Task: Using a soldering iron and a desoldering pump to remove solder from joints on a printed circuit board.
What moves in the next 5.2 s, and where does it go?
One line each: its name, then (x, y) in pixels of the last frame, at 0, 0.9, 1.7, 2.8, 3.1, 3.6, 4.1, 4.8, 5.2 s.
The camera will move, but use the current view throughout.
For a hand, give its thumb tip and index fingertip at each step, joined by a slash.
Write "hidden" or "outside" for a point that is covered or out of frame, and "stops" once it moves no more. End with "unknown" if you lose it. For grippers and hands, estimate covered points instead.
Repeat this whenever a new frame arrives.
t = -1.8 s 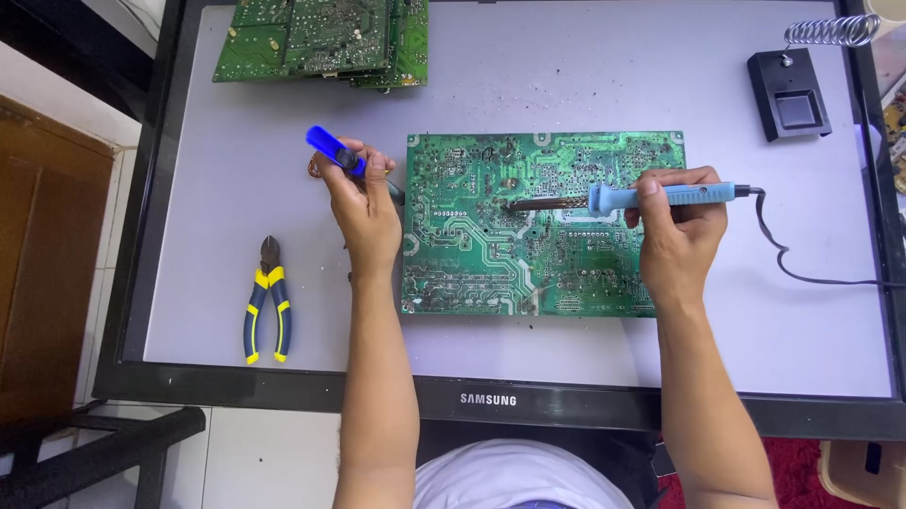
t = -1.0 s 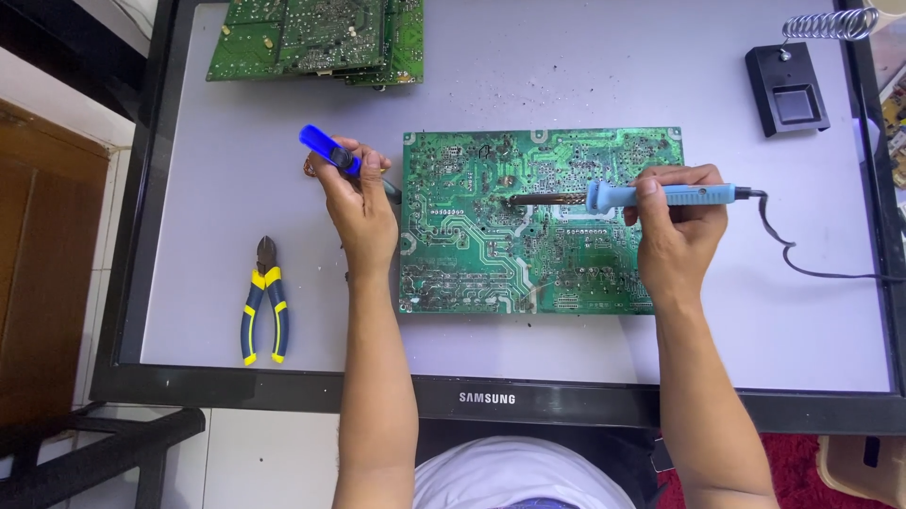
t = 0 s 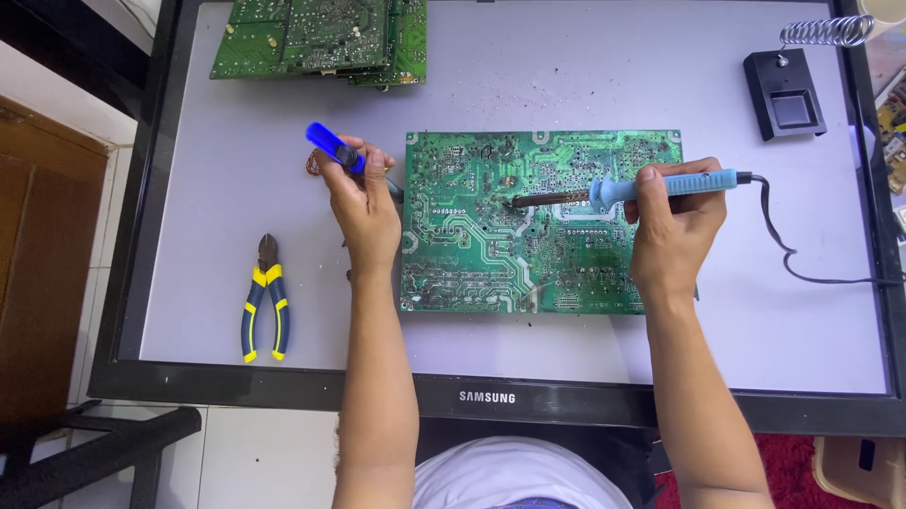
light blue soldering iron: (621, 191) (613, 206) (618, 196) (612, 198) (620, 194) (627, 190) (664, 183) (625, 193) (619, 192)
blue and grey desoldering pump: (358, 165) (424, 154) (415, 165) (433, 166) (442, 168) (455, 170) (492, 170) (333, 162) (365, 165)
left hand: (369, 150)/(360, 143) (439, 145)/(431, 130) (427, 157)/(417, 146) (450, 157)/(438, 148) (460, 161)/(448, 150) (470, 160)/(463, 150) (510, 170)/(510, 161) (339, 145)/(329, 140) (337, 151)/(370, 151)
right hand: (647, 166)/(659, 178) (619, 189)/(636, 192) (631, 173)/(644, 179) (625, 183)/(638, 182) (638, 175)/(645, 179) (651, 170)/(654, 176) (697, 160)/(702, 178) (649, 168)/(662, 174) (645, 170)/(657, 175)

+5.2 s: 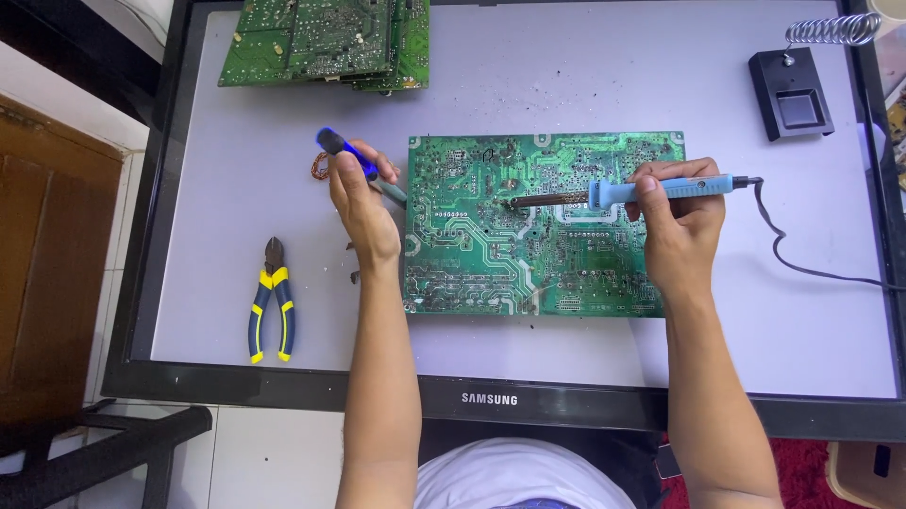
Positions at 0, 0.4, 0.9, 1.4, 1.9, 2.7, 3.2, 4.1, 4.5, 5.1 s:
light blue soldering iron: (619, 194) (616, 198) (633, 195) (627, 192) (636, 197) (628, 191) (623, 189) (625, 188) (633, 190) (669, 188)
blue and grey desoldering pump: (367, 170) (368, 183) (368, 181) (367, 166) (364, 167) (365, 166) (364, 164) (421, 164) (467, 170) (475, 174)
left hand: (338, 156)/(371, 155) (314, 171)/(380, 178) (331, 158)/(377, 175) (358, 150)/(379, 143) (368, 153)/(370, 141) (384, 156)/(371, 141) (382, 154)/(371, 143) (448, 158)/(433, 138) (487, 164)/(478, 148) (494, 172)/(492, 160)
right hand: (644, 171)/(656, 177) (641, 173)/(651, 178) (659, 171)/(676, 177) (654, 173)/(671, 176) (662, 180)/(680, 179) (656, 173)/(675, 177) (639, 182)/(661, 175) (637, 174)/(656, 173) (656, 168)/(666, 172) (702, 165)/(717, 177)

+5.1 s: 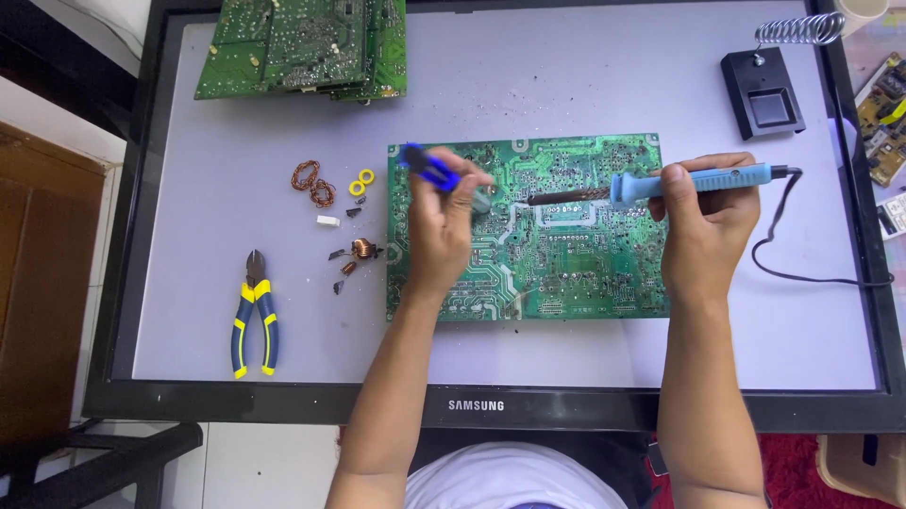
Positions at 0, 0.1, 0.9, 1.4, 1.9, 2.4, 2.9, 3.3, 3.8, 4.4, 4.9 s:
light blue soldering iron: (643, 188) (632, 186) (612, 187) (615, 181) stops
blue and grey desoldering pump: (450, 180) (401, 176) (337, 185) (335, 187) (336, 175) stops
left hand: (469, 177)/(466, 165) (423, 170)/(413, 158) (282, 181)/(349, 176) (283, 168)/(351, 183) (316, 161)/(336, 140) (326, 166)/(344, 156) (329, 164)/(345, 155) (330, 165)/(346, 156) (327, 162)/(345, 157) (330, 162)/(346, 158) (334, 163)/(352, 160)
right hand: (673, 165)/(688, 176) (661, 164)/(681, 171) (635, 165)/(657, 164) (635, 160)/(655, 163) (639, 155)/(663, 153) (649, 163)/(679, 159) (649, 163)/(680, 163) (648, 161)/(676, 162) (650, 154)/(675, 153) stops

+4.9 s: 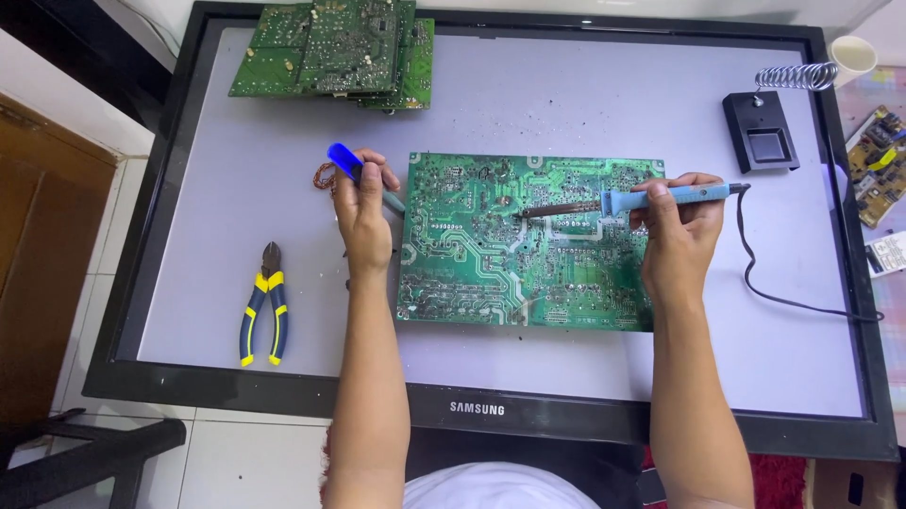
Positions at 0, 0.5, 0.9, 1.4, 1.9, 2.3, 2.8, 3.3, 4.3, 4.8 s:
light blue soldering iron: (627, 201) (577, 202) (576, 205) (555, 214) (566, 207) (568, 208) (574, 210) (576, 207) (578, 211) (569, 209)
right hand: (658, 180)/(676, 182) (604, 193)/(615, 192) (592, 201)/(604, 196) (563, 220)/(579, 209) (579, 207)/(590, 202) (582, 206)/(592, 202) (590, 206)/(598, 203) stops

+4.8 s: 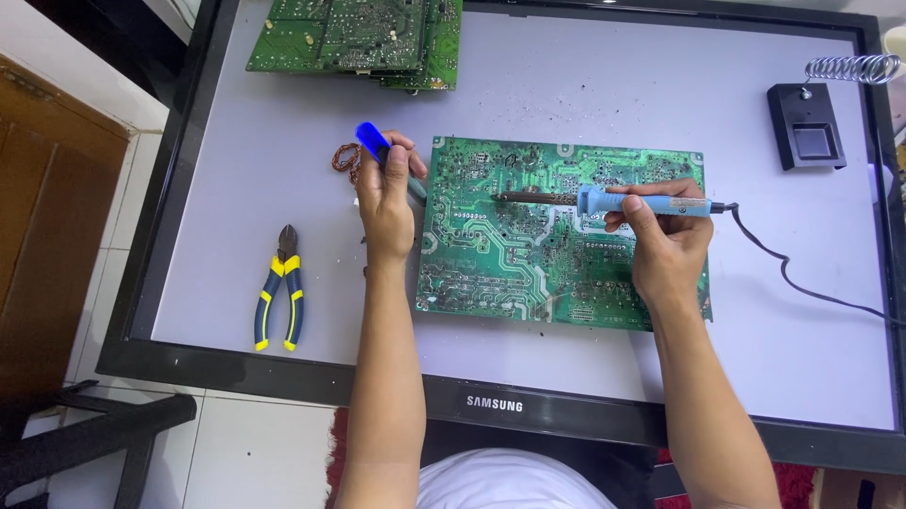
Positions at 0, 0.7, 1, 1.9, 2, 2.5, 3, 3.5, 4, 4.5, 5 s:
light blue soldering iron: (603, 202) (609, 199) (605, 199) (608, 196) (609, 193) (608, 188) (604, 186) (601, 184) (584, 168) (574, 167) (576, 148)
left hand: (392, 150)/(411, 151) (392, 149)/(411, 150) (394, 148)/(411, 149) (400, 149)/(409, 145) (400, 150)/(408, 145) (406, 151)/(405, 142) (403, 151)/(403, 144) (401, 150)/(400, 143) stops
right hand: (629, 195)/(636, 193) (635, 190)/(643, 188) (629, 190)/(637, 188) (631, 186)/(641, 186) (629, 182)/(640, 182) (626, 175)/(635, 175) (625, 175)/(634, 174) (616, 173)/(627, 171) (583, 158)/(600, 153) (568, 163)/(583, 152) (573, 128)/(586, 132)

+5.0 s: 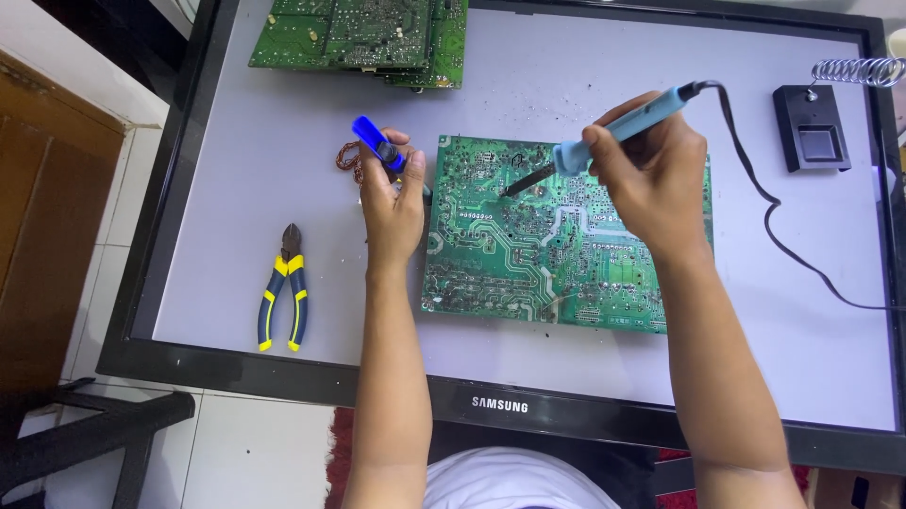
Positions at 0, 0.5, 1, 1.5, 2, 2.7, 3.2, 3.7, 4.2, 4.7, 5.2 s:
light blue soldering iron: (587, 148) (616, 184) (608, 209) (610, 214) (613, 216) (609, 215) (595, 217) (606, 211) (607, 204) (606, 200) (616, 209)
blue and grey desoldering pump: (395, 161) (395, 160) (394, 160) (396, 161) (396, 160) (396, 159) (397, 161) (370, 159) (375, 160) (391, 159) (389, 161)
left hand: (414, 155)/(402, 142) (411, 150)/(401, 142) (408, 149)/(401, 144) (410, 148)/(402, 143) (414, 154)/(403, 142) (414, 153)/(403, 140) (413, 151)/(404, 144) (388, 144)/(368, 127) (390, 145)/(371, 130) (405, 149)/(391, 136) (405, 150)/(391, 138)
right hand: (585, 129)/(598, 133) (629, 171)/(637, 171) (618, 199)/(634, 204) (629, 208)/(626, 210) (634, 207)/(645, 224) (628, 204)/(638, 228) (593, 221)/(601, 222) (613, 198)/(620, 219) (632, 184)/(631, 212) (631, 180)/(628, 205) (636, 188)/(637, 214)

